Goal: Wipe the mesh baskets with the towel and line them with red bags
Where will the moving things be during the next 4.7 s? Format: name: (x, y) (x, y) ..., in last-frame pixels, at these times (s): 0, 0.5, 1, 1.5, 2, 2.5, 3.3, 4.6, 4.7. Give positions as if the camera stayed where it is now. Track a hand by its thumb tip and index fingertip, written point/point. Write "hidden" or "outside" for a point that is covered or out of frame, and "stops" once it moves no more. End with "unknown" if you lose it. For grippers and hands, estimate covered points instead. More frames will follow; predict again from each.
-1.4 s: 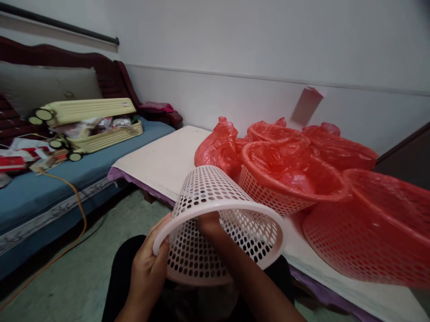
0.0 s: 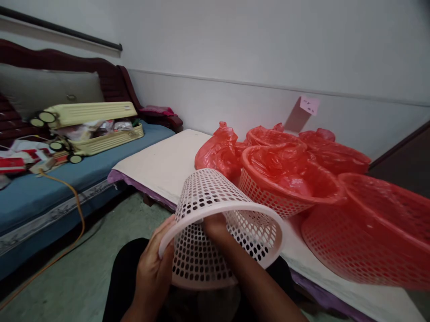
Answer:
pale pink mesh basket: (218, 231) (213, 222) (216, 224) (221, 227) (219, 218) (216, 225) (214, 226) (219, 229) (219, 226)
brown and white striped towel: (206, 209) (176, 268) (178, 241) (194, 219) (186, 248) (183, 253) (179, 261) (201, 220) (191, 236)
left hand: (172, 239)/(174, 222) (168, 206)/(169, 198) (167, 225)/(165, 213) (176, 225)/(178, 211) (178, 206)/(176, 198) (166, 229)/(168, 223) (164, 214)/(168, 202) (184, 229)/(188, 211) (179, 217)/(184, 203)
right hand: (204, 211)/(199, 206) (197, 283)/(191, 263) (172, 260)/(169, 233) (202, 229)/(195, 222) (188, 270)/(185, 257) unknown

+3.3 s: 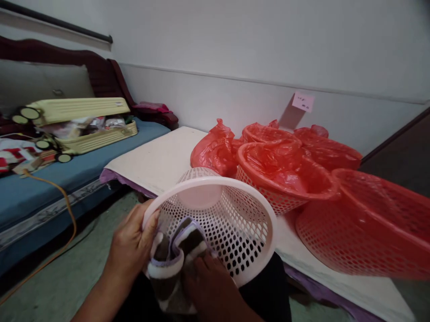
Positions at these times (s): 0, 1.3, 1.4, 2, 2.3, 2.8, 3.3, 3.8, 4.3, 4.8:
pale pink mesh basket: (210, 225) (214, 228) (214, 226) (207, 212) (207, 222) (185, 239) (191, 229) (210, 203) (195, 217) (194, 212)
brown and white striped towel: (175, 261) (197, 219) (186, 235) (175, 225) (188, 224) (166, 255) (170, 243) (184, 214) (186, 198) (173, 234)
left hand: (157, 214)/(161, 202) (177, 229)/(182, 211) (173, 217)/(177, 202) (160, 218)/(162, 203) (161, 221)/(166, 202) (154, 193)/(159, 181) (175, 178)/(176, 177) (177, 214)/(181, 199) (160, 196)/(167, 187) (162, 183)/(166, 180)
right hand: (187, 283)/(184, 272) (201, 224)/(197, 218) (199, 256)/(196, 251) (159, 275)/(167, 244) (194, 239)/(189, 233) (169, 308)/(170, 277) (169, 300)/(164, 255) (164, 253)/(169, 218) (195, 207)/(193, 204) (182, 279)/(176, 254)

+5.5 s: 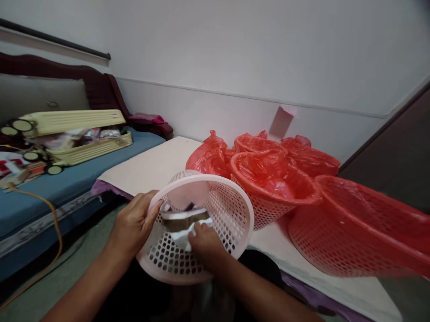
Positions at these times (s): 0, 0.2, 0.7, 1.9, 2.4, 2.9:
pale pink mesh basket: (198, 226) (199, 229) (197, 228) (207, 242) (204, 244) (201, 243)
brown and white striped towel: (185, 225) (198, 211) (203, 222) (213, 212) (206, 213) (198, 215)
left hand: (162, 205)/(163, 194) (165, 205)/(168, 195) (162, 204)/(163, 199) (171, 251)/(176, 235) (157, 255)/(163, 239) (152, 259)/(157, 241)
right hand: (194, 238)/(192, 236) (208, 223)/(206, 221) (212, 225)/(206, 220) (213, 200)/(211, 199) unknown

